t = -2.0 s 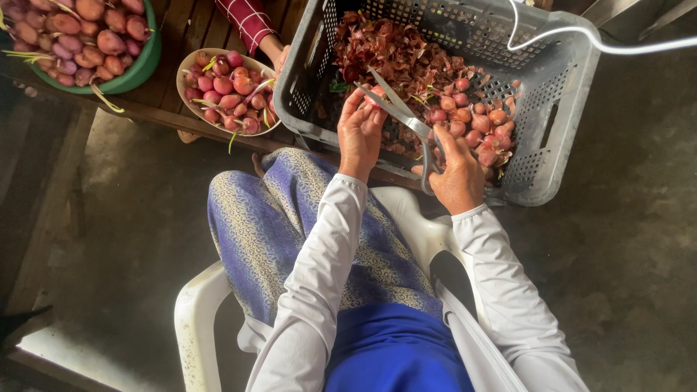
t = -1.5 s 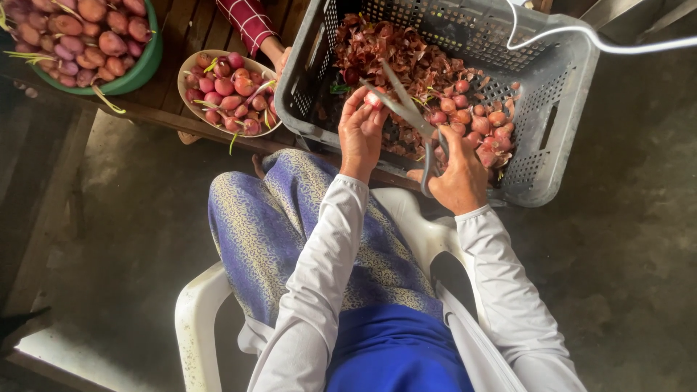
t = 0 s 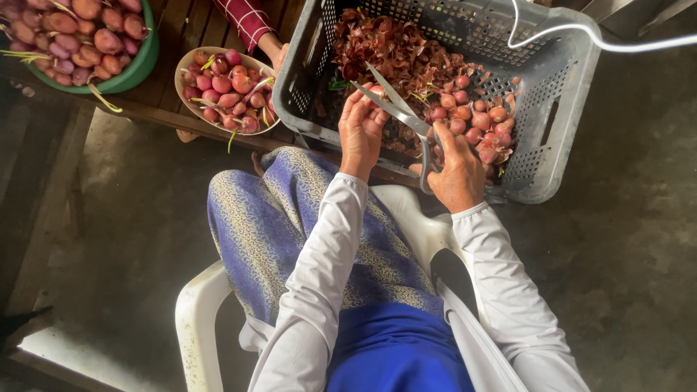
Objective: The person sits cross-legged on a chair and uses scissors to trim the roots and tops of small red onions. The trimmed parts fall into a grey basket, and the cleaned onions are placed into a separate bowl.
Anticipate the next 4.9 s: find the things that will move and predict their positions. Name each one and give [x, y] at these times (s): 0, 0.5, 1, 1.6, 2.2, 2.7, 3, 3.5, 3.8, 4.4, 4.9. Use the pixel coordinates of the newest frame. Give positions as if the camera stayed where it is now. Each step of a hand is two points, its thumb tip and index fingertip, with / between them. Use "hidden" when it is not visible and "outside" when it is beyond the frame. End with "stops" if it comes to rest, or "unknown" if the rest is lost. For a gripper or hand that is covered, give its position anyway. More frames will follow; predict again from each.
grey-handled metal scissors: [415, 123] [425, 119] [417, 125] [421, 122] [422, 122] [419, 123] [418, 127] [426, 118] [420, 125] [428, 115] [418, 128]

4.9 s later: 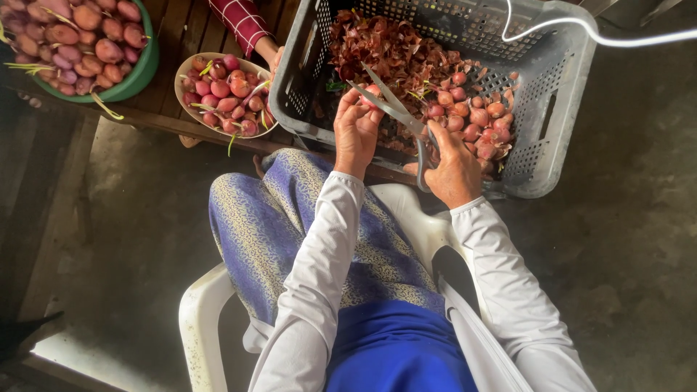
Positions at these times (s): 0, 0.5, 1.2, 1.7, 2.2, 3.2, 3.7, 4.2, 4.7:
grey-handled metal scissors: [414, 125] [428, 114] [444, 104] [426, 119] [421, 120] [415, 118] [421, 117] [416, 118] [414, 118]
small red onion: [371, 95] [376, 105] [349, 97] [371, 82] [371, 86] [374, 86] stops
left hand: [366, 107]/[361, 89] [384, 100]/[381, 92] [340, 71]/[350, 78] [357, 81]/[370, 70] [363, 89]/[363, 74] [367, 92]/[369, 77] stops
right hand: [406, 170]/[429, 123] [409, 159]/[447, 109] [442, 148]/[467, 108] [417, 163]/[445, 118] [416, 161]/[437, 118] [414, 165]/[433, 120] [406, 170]/[437, 120] [414, 162]/[432, 120] [404, 169]/[430, 118]

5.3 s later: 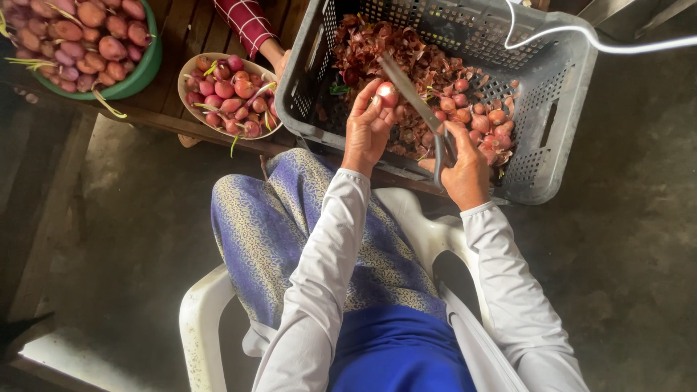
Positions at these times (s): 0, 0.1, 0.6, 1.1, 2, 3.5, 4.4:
right hand: [417, 163]/[444, 123] [412, 167]/[446, 122] [415, 167]/[436, 124] [407, 174]/[438, 123] [410, 169]/[439, 121] stops

